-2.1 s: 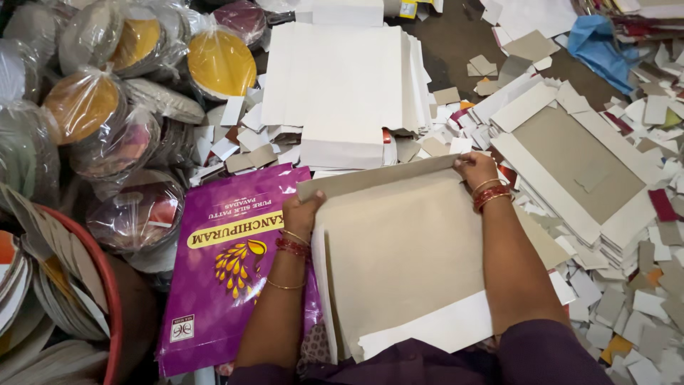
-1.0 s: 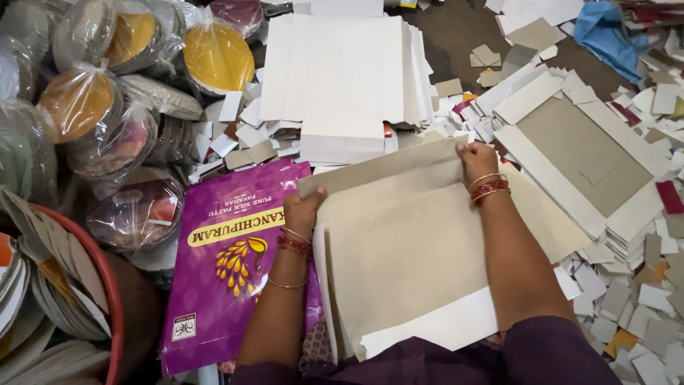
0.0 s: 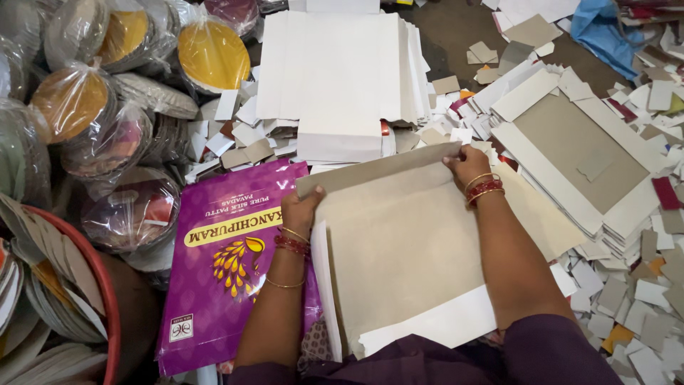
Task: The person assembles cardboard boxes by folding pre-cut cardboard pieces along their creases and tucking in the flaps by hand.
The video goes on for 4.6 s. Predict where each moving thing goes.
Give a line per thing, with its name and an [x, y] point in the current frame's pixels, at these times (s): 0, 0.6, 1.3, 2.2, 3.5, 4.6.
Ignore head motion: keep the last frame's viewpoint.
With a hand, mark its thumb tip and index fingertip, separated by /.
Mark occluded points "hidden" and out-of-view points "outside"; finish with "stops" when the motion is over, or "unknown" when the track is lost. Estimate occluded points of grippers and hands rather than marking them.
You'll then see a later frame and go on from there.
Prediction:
white and grey cardboard box blank: [406, 248] [407, 247] [408, 243] [404, 222] [424, 239] [402, 219]
left hand: [321, 189]/[321, 188] [320, 187]/[321, 187] [317, 187]/[321, 187] [299, 173]/[299, 175] [289, 178]/[268, 161] [449, 287]/[451, 283]
right hand: [443, 159]/[453, 152] [463, 135]/[459, 152] [466, 144]/[472, 151] [541, 215]/[544, 195] [558, 275]/[538, 264] [462, 302]/[466, 289]

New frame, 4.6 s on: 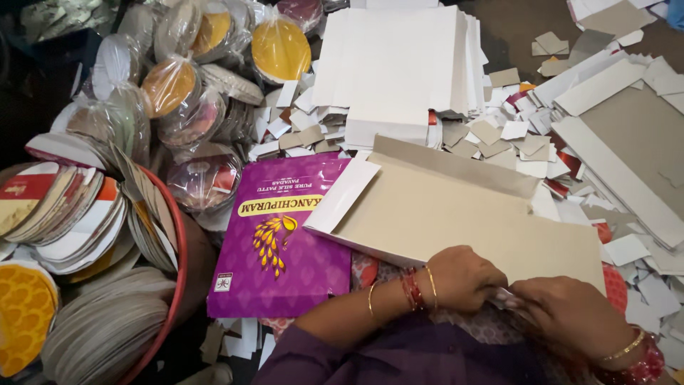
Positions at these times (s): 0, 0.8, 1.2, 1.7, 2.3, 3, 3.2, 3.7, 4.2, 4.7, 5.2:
white and grey cardboard box blank: [449, 214] [439, 222] [425, 213] [445, 232] [423, 232] [465, 253] [463, 258] [516, 252] [581, 188] [484, 205] [455, 46]
left hand: [493, 291]/[497, 287] [509, 287]/[511, 281] [482, 263]/[485, 256] [466, 343]/[473, 306] [407, 290]/[402, 297] [371, 276]/[373, 269] [374, 276]/[383, 264] [357, 223]/[355, 207] [389, 210]/[423, 198] [304, 166]/[350, 145] [324, 111]/[337, 96]
right hand: [506, 308]/[513, 296] [539, 323]/[532, 300] [580, 345]/[559, 319] [574, 327]/[533, 292] [591, 311]/[581, 294] [621, 326]/[612, 307] [632, 328]/[620, 307] outside outside [656, 222]/[664, 211] [553, 93]/[566, 77]

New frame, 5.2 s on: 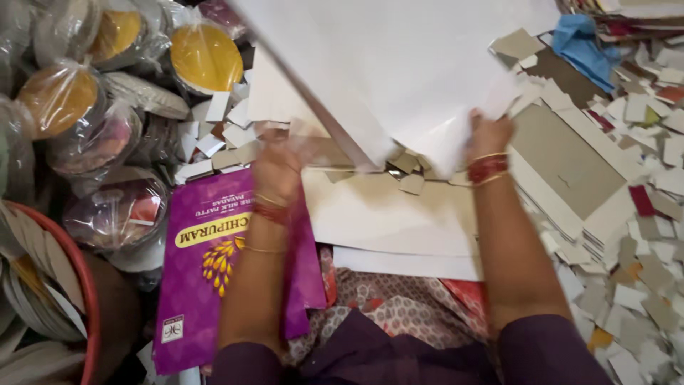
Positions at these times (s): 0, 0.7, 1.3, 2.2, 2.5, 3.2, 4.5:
white and grey cardboard box blank: [390, 64] [329, 82] [348, 121] [319, 70] [327, 62] [315, 73] [355, 39]
left hand: [264, 135]/[277, 117] [313, 162]/[279, 149] [314, 167]/[303, 175] [296, 149]/[240, 133] [316, 155]/[299, 140] [326, 159]/[313, 144] [383, 178]/[384, 168]
right hand: [478, 112]/[486, 98] [381, 175]/[375, 167] [417, 161]/[413, 149] [400, 131]/[406, 96] [391, 114]/[392, 91] [375, 105]/[390, 83] [528, 188]/[555, 176]

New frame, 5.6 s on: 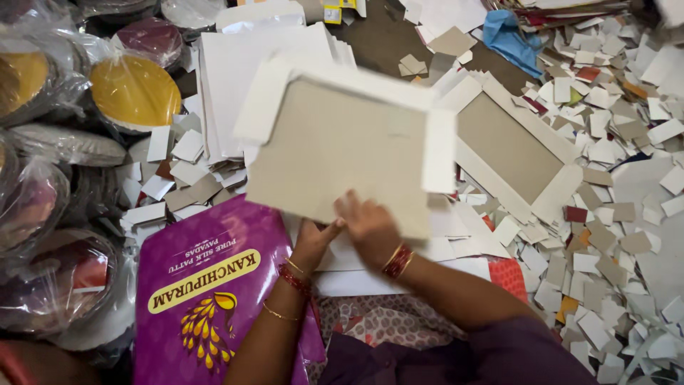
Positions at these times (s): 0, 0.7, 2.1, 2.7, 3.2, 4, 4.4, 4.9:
white and grey cardboard box blank: [347, 150] [308, 172] [284, 167] [287, 168] [312, 177] [328, 162] [324, 165] [323, 177]
small grey cardboard scrap: [400, 123] [366, 153] [345, 140] [351, 147] [362, 153] [380, 163] [378, 165] [369, 184]
left hand: [343, 222]/[334, 202] [302, 213]/[291, 200] [312, 217]/[305, 201] [315, 222]/[310, 205] [312, 253]/[318, 218] [259, 206]/[280, 198] [313, 226]/[310, 209] [324, 251]/[321, 218]
right hand: [351, 215]/[340, 196] [373, 200]/[381, 178] [388, 194]/[379, 158] [404, 200]/[401, 191] [393, 188]/[407, 163] [388, 178]/[415, 140] [391, 185]/[399, 161] [385, 207]/[388, 168]

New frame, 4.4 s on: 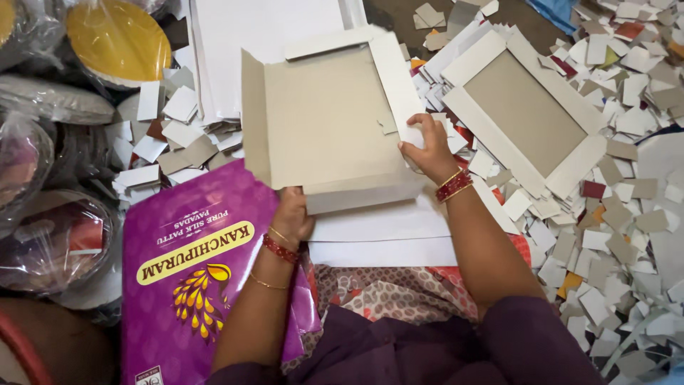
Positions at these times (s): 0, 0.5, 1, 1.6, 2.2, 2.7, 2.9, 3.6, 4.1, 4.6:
white and grey cardboard box blank: [329, 123] [328, 136] [334, 140] [342, 136] [342, 136] [343, 137] [342, 138] [341, 136] [341, 135] [351, 169]
small grey cardboard scrap: [387, 124] [377, 145] hidden hidden hidden [383, 150] [380, 145] [380, 151] hidden hidden
left hand: [316, 189]/[313, 171] [326, 215]/[325, 180] [330, 217]/[328, 193] [325, 217]/[321, 217] [316, 210]/[306, 182] [315, 209]/[304, 183] [314, 209]/[313, 190] [313, 209]/[313, 194] [314, 208]/[313, 191] [292, 214]/[291, 220]
right hand: [400, 146]/[410, 120] [393, 171]/[398, 128] [387, 146]/[391, 110] [396, 158]/[402, 131] [420, 156]/[388, 128] [382, 164]/[382, 141] [388, 170]/[391, 163] [379, 164]/[384, 148] [400, 149]/[398, 141] [488, 108]/[482, 99]

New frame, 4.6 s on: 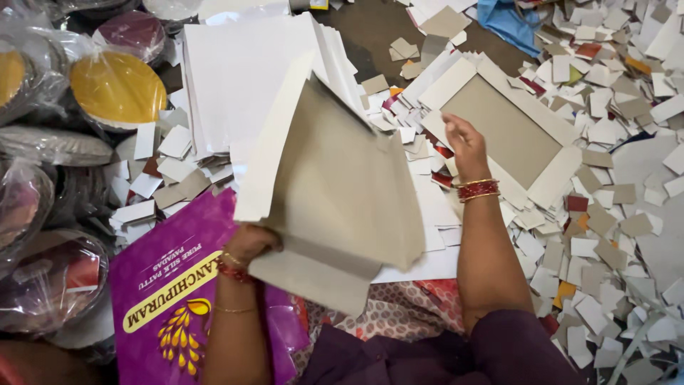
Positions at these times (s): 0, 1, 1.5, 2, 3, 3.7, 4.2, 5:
white and grey cardboard box blank: [331, 192] [340, 226] [336, 227] [345, 218] [336, 199] [300, 162] [269, 136] [289, 112]
left hand: [276, 241]/[276, 246] [273, 253]/[272, 252] [272, 258]/[274, 242] [277, 248]/[277, 245] [228, 193]/[247, 204] [196, 194]/[220, 205] [175, 202]/[198, 211] [242, 196]/[260, 185]
right hand: [449, 126]/[443, 118] [398, 189]/[410, 159] [394, 181]/[390, 152] [409, 169]/[426, 139] [431, 159]/[448, 162] [460, 138]/[467, 128] [369, 182]/[376, 187] [341, 215]/[324, 171]

